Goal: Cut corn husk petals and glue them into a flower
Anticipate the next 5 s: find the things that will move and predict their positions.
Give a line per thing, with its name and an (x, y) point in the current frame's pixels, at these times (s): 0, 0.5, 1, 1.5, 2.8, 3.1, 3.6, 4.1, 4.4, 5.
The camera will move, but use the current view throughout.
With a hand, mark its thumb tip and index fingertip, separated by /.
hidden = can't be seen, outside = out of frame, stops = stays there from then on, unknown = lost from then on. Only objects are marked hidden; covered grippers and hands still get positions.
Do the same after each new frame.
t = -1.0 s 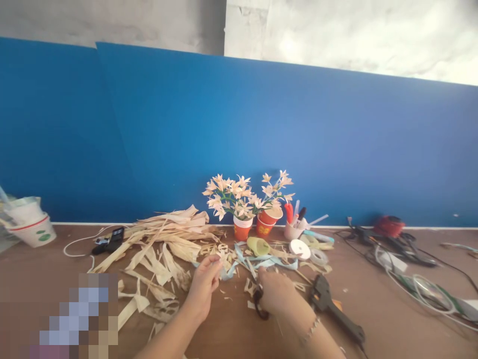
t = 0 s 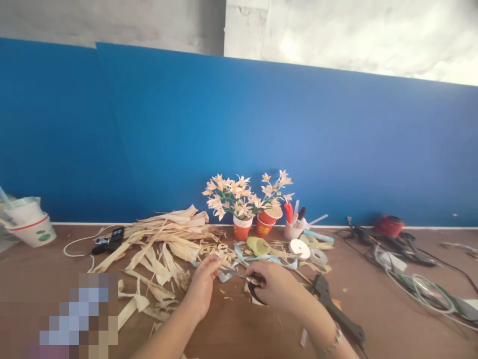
black-handled scissors: (250, 281) (249, 281) (245, 302) (245, 306) (245, 306) (245, 306) (245, 306) (245, 306) (244, 308) (247, 295)
small corn husk petal piece: (220, 259) (222, 261) (223, 261) (228, 261) (232, 258) (243, 261) (257, 239) (242, 249) hidden hidden
long corn husk strip: (130, 308) (130, 308) (130, 308) (130, 308) (130, 308) (130, 308) (130, 308) (130, 308) (130, 308) (111, 335)
left hand: (222, 260)/(219, 262) (223, 260)/(221, 263) (225, 262)/(222, 261) (227, 270)/(227, 270) (219, 257)/(221, 256) (214, 255)/(216, 256) (205, 252)/(205, 254) (221, 259)/(222, 265) (225, 259)/(223, 276) (178, 249)/(177, 260)
right hand: (262, 290)/(248, 282) (263, 292)/(250, 286) (257, 309)/(246, 297) (244, 291)/(244, 296) (240, 264)/(244, 272) (240, 269)/(246, 276) (259, 240)/(258, 245) (248, 251)/(241, 246) (251, 293)/(246, 293) (257, 296)/(240, 283)

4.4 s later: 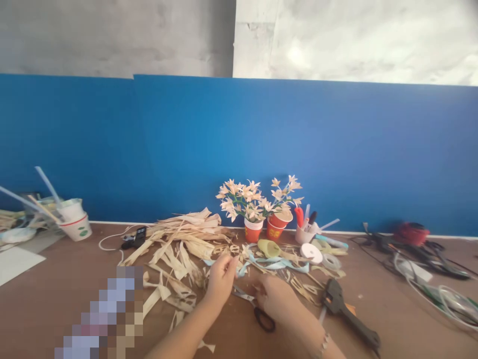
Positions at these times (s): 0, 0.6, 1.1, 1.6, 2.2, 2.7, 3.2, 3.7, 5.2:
black-handled scissors: (255, 304) (258, 292) (259, 286) (262, 277) (256, 296) (272, 274) (270, 275) (269, 281) (270, 276)
long corn husk strip: (152, 300) (138, 320) (124, 341) (140, 315) (156, 288) stops
pale folded corn husk piece: hidden hidden hidden hidden (241, 282) (253, 278) (247, 271) (245, 273) (251, 271)
left hand: (236, 258)/(235, 273) (194, 247)/(193, 257) (148, 293)/(163, 277) (154, 288)/(166, 288) (233, 285)/(243, 288) (251, 283)/(250, 289) (256, 276)/(250, 286) (258, 279)/(252, 280) (256, 281)/(254, 275)
right hand: (261, 293)/(257, 292) (268, 295)/(251, 282) (263, 286)/(251, 268) (264, 282)/(254, 266) (249, 298)/(249, 285) (256, 278)/(263, 267) (258, 279)/(261, 268) (254, 284)/(258, 272) (254, 279)/(262, 268)

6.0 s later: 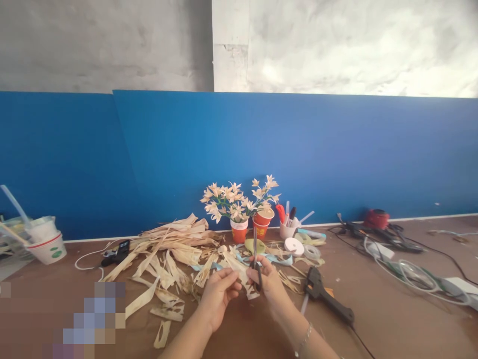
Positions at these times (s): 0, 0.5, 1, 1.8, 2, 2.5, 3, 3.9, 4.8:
black-handled scissors: (257, 265) (244, 285) (244, 284) (244, 283) (244, 284) (245, 285) (246, 287) stops
pale folded corn husk piece: (236, 266) (219, 255) (221, 257) stops
left hand: (240, 272)/(237, 276) (225, 259)/(222, 262) (228, 262)/(225, 264) (227, 261)/(224, 263) (227, 261)/(225, 263) (228, 263)/(228, 264) (229, 266)/(229, 267) (227, 266)/(230, 269) (219, 261)/(223, 262)
right hand: (245, 270)/(250, 261) (235, 285)/(238, 290) (234, 285)/(235, 288) (233, 287)/(237, 289) (234, 289)/(238, 289) (235, 294)/(240, 295) (237, 298)/(242, 299) (238, 299)/(243, 299) (239, 304)/(243, 302)

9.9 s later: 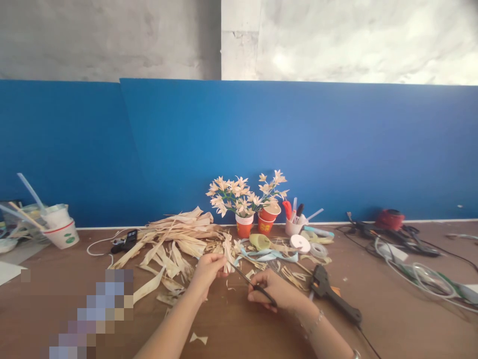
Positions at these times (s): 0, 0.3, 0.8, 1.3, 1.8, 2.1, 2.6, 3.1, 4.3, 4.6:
black-handled scissors: (252, 284) (253, 285) (257, 284) (259, 264) (259, 264) (263, 263) (259, 264) (262, 263) (252, 277) (252, 282)
pale folded corn husk piece: (228, 255) (228, 256) (226, 256) (240, 265) (238, 268) (230, 259) (236, 265) (239, 264) (233, 256) (237, 264)
left hand: (232, 257)/(230, 261) (233, 259)/(229, 262) (231, 257)/(226, 260) (244, 267)/(239, 273) (251, 273)/(248, 280) (239, 258)/(238, 263) (246, 266)/(242, 274) (244, 266)/(241, 275) (233, 255)/(232, 260) (238, 260)/(236, 265)
right hand: (247, 299)/(253, 301) (251, 300)/(254, 302) (252, 298)/(254, 297) (247, 276)/(249, 265) (247, 274)/(248, 263) (250, 268)/(251, 262) (245, 270)/(247, 263) (250, 268)/(251, 260) (242, 285)/(242, 277) (240, 294)/(242, 289)

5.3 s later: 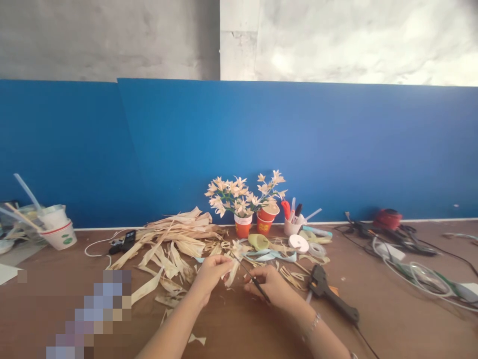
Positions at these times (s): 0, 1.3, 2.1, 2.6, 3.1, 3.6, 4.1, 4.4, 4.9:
black-handled scissors: (255, 281) (261, 265) (261, 263) (252, 271) (258, 262) (253, 268) (244, 279) stops
pale folded corn husk piece: (234, 266) (241, 273) (245, 279) (239, 273) (240, 264) (223, 249) (230, 253) stops
left hand: (237, 261)/(233, 268) (244, 267)/(239, 272) (246, 277)/(247, 279) (248, 277)/(240, 281) (248, 271)/(243, 280) (229, 252)/(228, 257) (236, 257)/(234, 266) stops
right hand: (243, 289)/(246, 290) (249, 271)/(251, 260) (248, 271)/(250, 260) (242, 277)/(244, 267) (246, 269)/(249, 262) (243, 270)/(244, 271) (234, 283)/(236, 286) stops

